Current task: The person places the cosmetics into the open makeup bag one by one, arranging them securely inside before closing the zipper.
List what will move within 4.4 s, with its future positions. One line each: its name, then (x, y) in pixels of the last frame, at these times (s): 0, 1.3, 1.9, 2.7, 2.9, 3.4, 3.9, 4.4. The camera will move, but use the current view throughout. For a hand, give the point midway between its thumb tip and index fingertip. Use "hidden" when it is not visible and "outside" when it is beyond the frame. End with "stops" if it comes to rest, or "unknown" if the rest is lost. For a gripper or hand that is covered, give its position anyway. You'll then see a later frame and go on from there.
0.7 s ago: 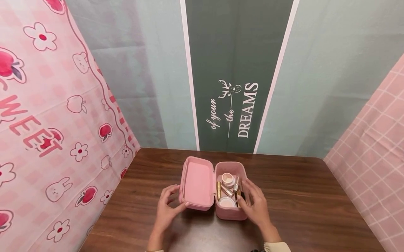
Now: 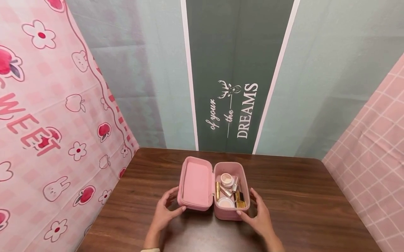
pink makeup bag with silver handle: (220, 189) (222, 189) (224, 188) (226, 187) (227, 187) stops
left hand: (185, 200) (190, 198) (197, 192) (210, 189) (217, 190) (224, 193) (228, 195) (242, 201)

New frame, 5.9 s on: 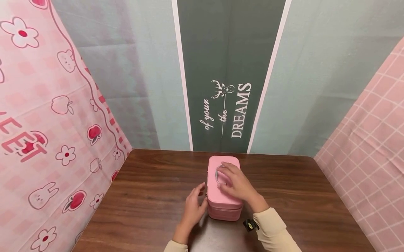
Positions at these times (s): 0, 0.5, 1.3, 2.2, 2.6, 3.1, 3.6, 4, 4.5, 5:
left hand: (209, 193) (209, 198) (205, 202) (206, 208) (206, 208) (208, 207) (208, 208) (206, 208) (206, 208) (203, 204)

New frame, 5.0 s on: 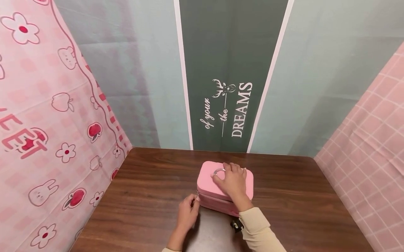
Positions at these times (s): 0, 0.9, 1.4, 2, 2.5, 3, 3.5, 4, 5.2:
pink makeup bag with silver handle: (225, 187) (223, 189) (222, 189) (216, 188) (217, 189) (217, 188) (217, 188) (216, 189) (218, 184)
right hand: (223, 171) (229, 176) (230, 175) (229, 176) (220, 180) (214, 181) (213, 177) (214, 181) (221, 169)

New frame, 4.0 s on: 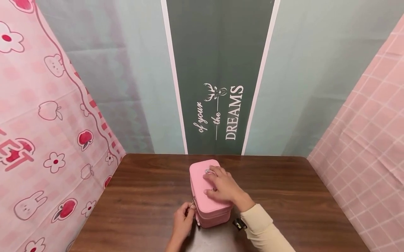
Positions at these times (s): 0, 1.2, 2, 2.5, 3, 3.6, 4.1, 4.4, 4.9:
pink makeup bag with silver handle: (210, 193) (212, 188) (212, 188) (215, 189) (217, 190) (216, 190) (217, 189) (219, 189) (220, 189)
right hand: (208, 185) (215, 172) (206, 180) (212, 177) (216, 177) (210, 179) (210, 179) (213, 175) (215, 175)

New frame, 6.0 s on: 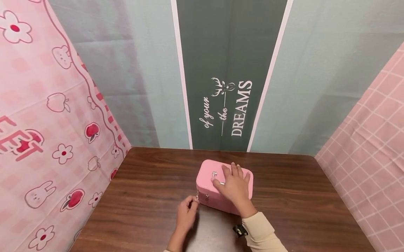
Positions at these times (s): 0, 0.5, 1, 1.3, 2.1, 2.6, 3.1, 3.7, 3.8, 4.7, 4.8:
left hand: (201, 205) (199, 206) (201, 206) (205, 205) (201, 190) (204, 182) (204, 179) (207, 167) (207, 167) (212, 189) (214, 192)
right hand: (222, 174) (224, 179) (227, 179) (226, 178) (249, 179) (254, 182) (251, 184) (245, 194) (244, 195) (238, 169) (235, 166)

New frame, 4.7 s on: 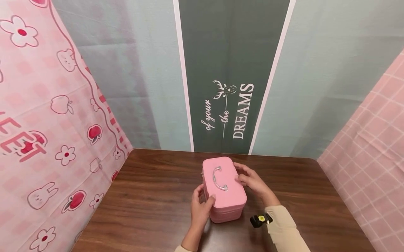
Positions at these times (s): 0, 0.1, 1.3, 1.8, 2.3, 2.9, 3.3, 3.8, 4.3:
left hand: (213, 191) (215, 194) (209, 187) (208, 181) (212, 195) (214, 196) (210, 189) (205, 179) (205, 178)
right hand: (239, 172) (236, 168) (248, 176) (251, 184) (252, 174) (248, 170) (250, 173) (253, 181) (254, 182)

